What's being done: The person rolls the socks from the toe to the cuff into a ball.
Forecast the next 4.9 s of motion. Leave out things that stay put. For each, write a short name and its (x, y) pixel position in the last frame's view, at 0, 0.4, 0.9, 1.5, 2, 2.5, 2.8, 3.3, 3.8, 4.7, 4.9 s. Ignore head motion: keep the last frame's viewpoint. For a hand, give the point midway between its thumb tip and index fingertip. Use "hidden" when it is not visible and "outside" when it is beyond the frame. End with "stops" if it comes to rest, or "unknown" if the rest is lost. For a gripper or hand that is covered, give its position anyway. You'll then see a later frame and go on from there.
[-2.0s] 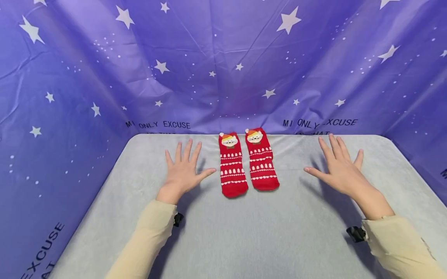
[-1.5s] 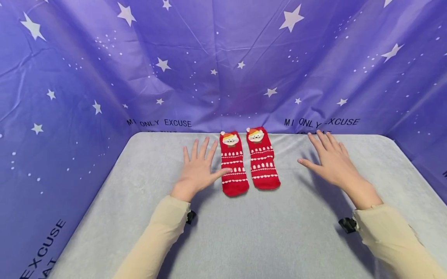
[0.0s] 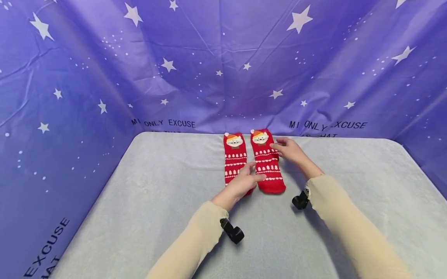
red Christmas sock: (267, 162) (268, 164) (245, 160) (236, 163) stops
red Christmas sock: (236, 163) (236, 163) (236, 163) (236, 163) (236, 163) (236, 163) (237, 194) (236, 190) stops
left hand: (264, 170) (265, 173) (238, 171) (231, 179) (232, 181) (240, 195) (240, 196) (237, 190) (235, 188) (233, 197) (232, 194)
right hand: (278, 142) (275, 142) (258, 137) (247, 144) (252, 153) (252, 176) (249, 191) (249, 191) (251, 190) (251, 197) (252, 196)

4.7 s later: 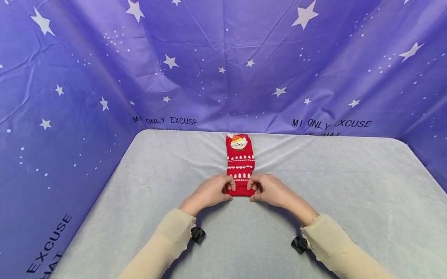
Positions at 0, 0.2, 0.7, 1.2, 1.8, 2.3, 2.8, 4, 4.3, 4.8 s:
red Christmas sock: (240, 191) (241, 189) (240, 184) (240, 184) (241, 181) (242, 184) (243, 181) stops
left hand: (235, 196) (234, 192) (233, 183) (232, 183) (232, 184) (234, 187) (234, 181) (235, 177) (236, 179) (239, 179)
right hand: (253, 196) (254, 194) (255, 185) (256, 183) (256, 183) (258, 184) (258, 180) (256, 174) stops

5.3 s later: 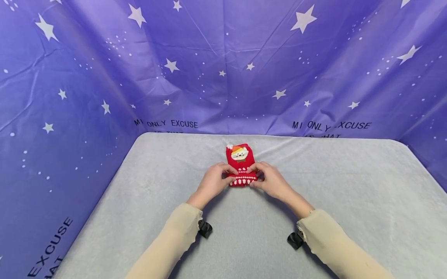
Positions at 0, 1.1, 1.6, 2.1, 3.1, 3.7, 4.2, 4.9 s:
red Christmas sock: (241, 165) (242, 165) (242, 164) (242, 163) (241, 160) (242, 170) (245, 176) (244, 173)
red Christmas sock: (242, 180) (242, 176) (242, 175) (243, 174) (241, 168) (242, 178) (245, 183) (244, 175)
left hand: (239, 177) (237, 176) (239, 172) (240, 174) (235, 169) (236, 178) (236, 181) (240, 175)
right hand: (253, 179) (254, 174) (254, 173) (254, 170) (252, 166) (254, 176) (255, 178) (252, 172)

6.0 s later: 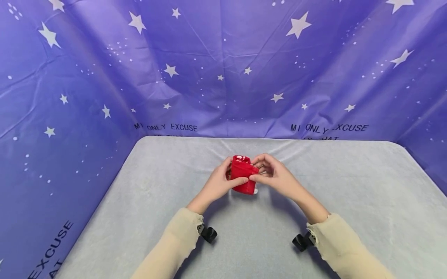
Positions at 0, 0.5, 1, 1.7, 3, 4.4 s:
red Christmas sock: (244, 175) (247, 178) (247, 175) (249, 175) (249, 185) (251, 189)
red Christmas sock: (242, 174) (246, 177) (246, 174) (248, 174) (248, 183) (249, 188)
left hand: (248, 170) (247, 171) (247, 170) (248, 172) (256, 180) (254, 183)
right hand: (255, 171) (260, 172) (260, 174) (260, 173) (263, 174) (264, 175)

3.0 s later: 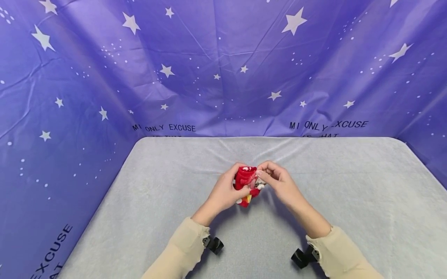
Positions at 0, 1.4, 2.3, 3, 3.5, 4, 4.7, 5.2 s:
red Christmas sock: (247, 184) (248, 189) (232, 179) (239, 181) (231, 176) (233, 172) (240, 169) (244, 179)
red Christmas sock: (246, 183) (247, 188) (232, 178) (239, 180) (231, 175) (233, 172) (240, 169) (244, 179)
left hand: (254, 180) (252, 183) (233, 169) (240, 174) (233, 169) (242, 173) (241, 167) (251, 175)
right hand: (261, 174) (262, 175) (259, 197) (258, 191) (250, 194) (257, 180) (255, 182) (259, 174)

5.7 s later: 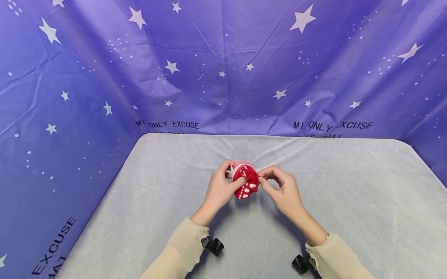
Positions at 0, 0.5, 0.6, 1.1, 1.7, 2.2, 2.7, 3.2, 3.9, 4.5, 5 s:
left hand: (246, 174) (248, 174) (250, 176) (243, 176) (244, 177) (238, 180) (244, 178) (243, 180) (244, 183) (245, 175) (244, 174)
right hand: (263, 179) (265, 176) (268, 175) (260, 184) (262, 182) (257, 188) (260, 184) (254, 184) (260, 178) (261, 187) (257, 186)

